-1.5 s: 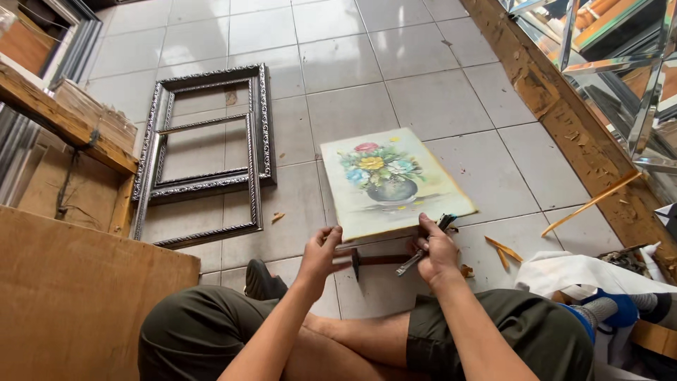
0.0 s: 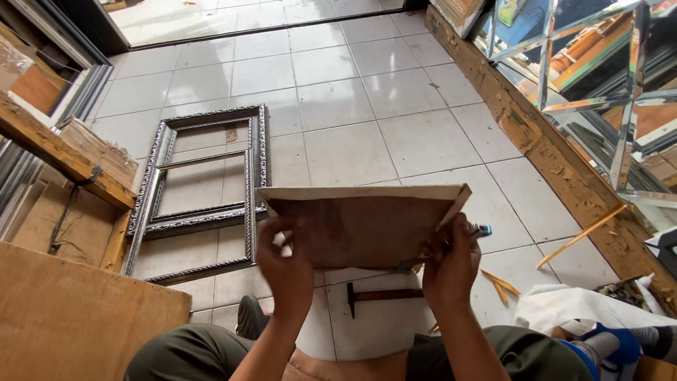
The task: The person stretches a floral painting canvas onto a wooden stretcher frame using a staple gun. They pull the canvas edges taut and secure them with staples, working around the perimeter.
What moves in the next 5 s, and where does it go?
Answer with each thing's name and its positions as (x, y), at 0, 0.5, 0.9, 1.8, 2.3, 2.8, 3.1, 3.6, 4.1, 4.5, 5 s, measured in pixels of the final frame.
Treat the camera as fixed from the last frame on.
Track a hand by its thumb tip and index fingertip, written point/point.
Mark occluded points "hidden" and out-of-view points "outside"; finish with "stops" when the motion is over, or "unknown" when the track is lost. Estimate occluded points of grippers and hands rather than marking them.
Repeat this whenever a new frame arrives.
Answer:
floral painting canvas: (360, 228) (349, 211) (375, 217) (362, 236) (361, 229) (360, 226) (356, 221) (358, 223) (358, 223) (363, 237) (409, 202)
blue and silver stapler: (453, 243) (430, 260) (398, 244) (401, 231) (393, 223) (390, 216) (368, 221) (364, 212) (364, 212) (416, 272) (430, 250)
left hand: (303, 218)/(294, 230) (283, 203)/(278, 199) (358, 249)/(363, 247) (354, 215)/(355, 236) (359, 209)/(361, 224) (362, 203)/(358, 202) (358, 195)/(351, 194) (356, 196)/(350, 197) (356, 199)/(353, 199) (365, 217)/(359, 216) (325, 243)/(321, 225)
right hand: (465, 217)/(459, 235) (454, 215)/(423, 227) (377, 240)/(379, 242) (375, 216)/(378, 243) (369, 205)/(374, 231) (370, 207)/(373, 228) (371, 215)/(357, 219) (366, 205)/(351, 214) (366, 206)/(352, 214) (454, 243)/(430, 254) (436, 216)/(429, 221)

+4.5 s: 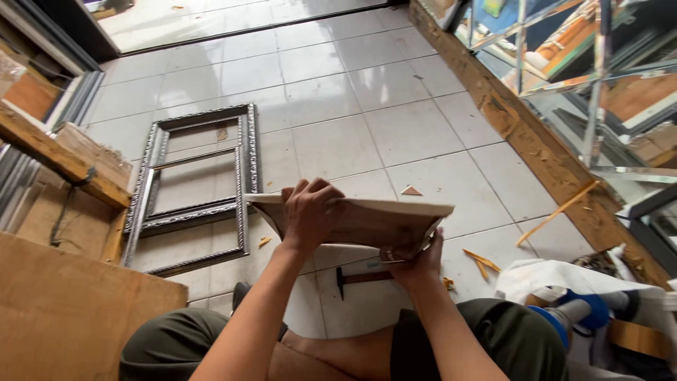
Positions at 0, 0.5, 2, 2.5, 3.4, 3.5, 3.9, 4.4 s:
floral painting canvas: (349, 222) (390, 187) (354, 178) (354, 177) (352, 179) (355, 180) (359, 180) (361, 179)
blue and silver stapler: (402, 254) (411, 231) (427, 164) (411, 150) (467, 165) (465, 161) (461, 148) (465, 161)
left hand: (349, 202)/(342, 201) (310, 226)/(305, 210) (393, 139)/(382, 142) (394, 139)/(383, 143) (411, 147)/(409, 142) (417, 149)/(422, 142) (427, 141)/(423, 143) (439, 143)/(422, 148)
right hand: (437, 225)/(414, 236) (414, 198)/(410, 204) (419, 137)/(411, 149) (418, 138)/(403, 169) (460, 137)/(461, 126) (449, 138)/(448, 127) (440, 140)/(441, 133) (446, 158)/(447, 132)

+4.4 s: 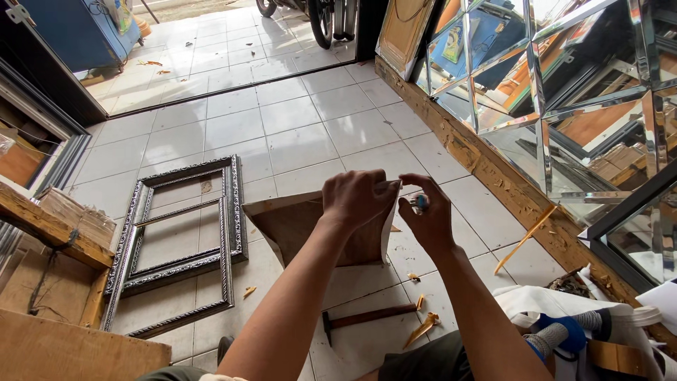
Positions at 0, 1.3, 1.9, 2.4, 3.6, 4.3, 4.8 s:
blue and silver stapler: (419, 202) (423, 182) (400, 202) (408, 209) (417, 194) (418, 209) (407, 201)
right hand: (403, 200)/(400, 177) (403, 185)/(404, 177) (400, 192)/(391, 183) (400, 190)/(399, 186) (396, 190)/(399, 191) (394, 198)/(403, 196) (391, 190)/(395, 193)

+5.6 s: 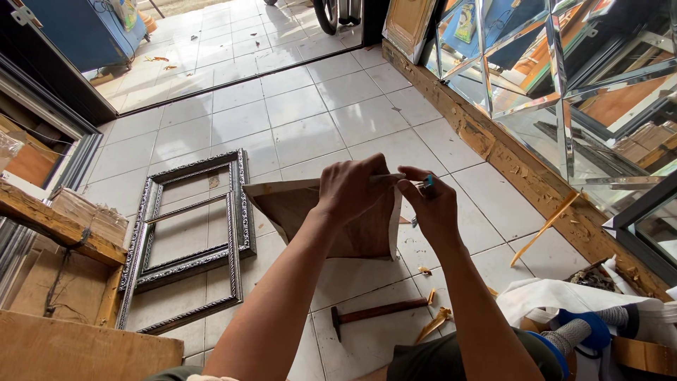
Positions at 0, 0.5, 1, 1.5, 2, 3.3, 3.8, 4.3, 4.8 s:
floral painting canvas: (331, 216) (333, 217) (331, 213) (330, 212) (331, 214) (331, 213) (332, 214) (331, 216) (349, 239)
blue and silver stapler: (426, 190) (413, 194) (428, 196) (424, 190) (396, 185) (399, 183) (420, 189) (430, 218) (387, 203)
left hand: (389, 179)/(381, 176) (390, 183)/(392, 176) (387, 181)/(386, 176) (387, 180)/(384, 176) (387, 184)/(385, 175) (388, 180)/(377, 183) (390, 184)/(384, 179) (388, 172)/(385, 169) (269, 226)/(269, 219)
right hand: (401, 180)/(400, 171) (393, 192)/(398, 194) (406, 185)/(406, 174) (421, 176)/(420, 176) (401, 185)/(405, 186) (399, 182)/(399, 184) (410, 189)/(404, 185) (413, 201)/(421, 197) (374, 203)/(383, 175)

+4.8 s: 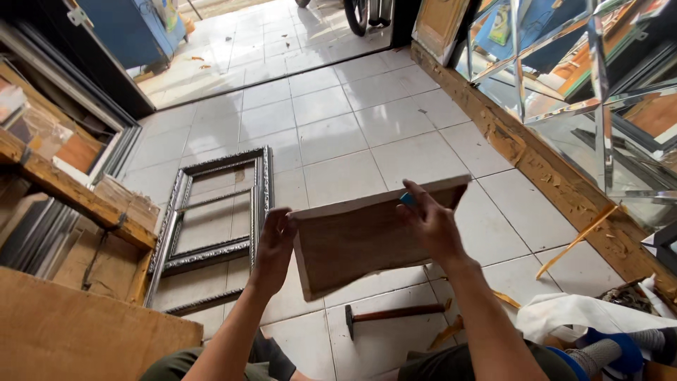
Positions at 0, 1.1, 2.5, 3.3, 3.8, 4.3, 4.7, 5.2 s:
floral painting canvas: (370, 238) (370, 250) (355, 259) (348, 255) stops
blue and silver stapler: (410, 204) (331, 249) (453, 235) (439, 224) (440, 224) (429, 225) stops
left hand: (292, 221)/(292, 214) (313, 246)/(320, 233) (310, 250)/(312, 235) (421, 220)/(417, 220) (419, 222)/(411, 217) (418, 220)/(413, 217) (417, 220)/(415, 218) (422, 229)/(416, 221)
right hand: (398, 203)/(408, 176) (333, 242)/(324, 257) (449, 219)/(439, 216) (424, 219)/(428, 211) (440, 223)/(433, 218) (434, 223)/(427, 228) (434, 225)/(430, 229) (433, 225)/(434, 230)

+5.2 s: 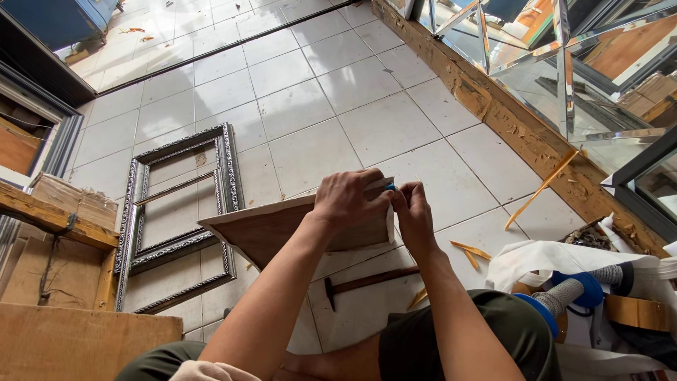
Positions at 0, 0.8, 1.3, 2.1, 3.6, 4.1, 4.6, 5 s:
floral painting canvas: (309, 229) (308, 223) (316, 223) (312, 211) (357, 175) (355, 178) (349, 185) (341, 189)
blue and silver stapler: (390, 190) (407, 202) (361, 196) (402, 239) (335, 190) (336, 192) (344, 191) (419, 189)
left hand: (384, 194)/(378, 187) (334, 198)/(341, 188) (351, 197)/(348, 195) (328, 186)/(334, 180) (311, 171)/(311, 175) (312, 174)/(310, 178) (293, 171)/(289, 178) (361, 159)/(362, 137)
right hand: (395, 189)/(398, 194) (416, 192)/(399, 197) (358, 195)/(353, 199) (415, 214)/(408, 229) (336, 163)/(328, 196) (337, 165)/(333, 199) (355, 160)/(345, 190) (445, 164)/(414, 173)

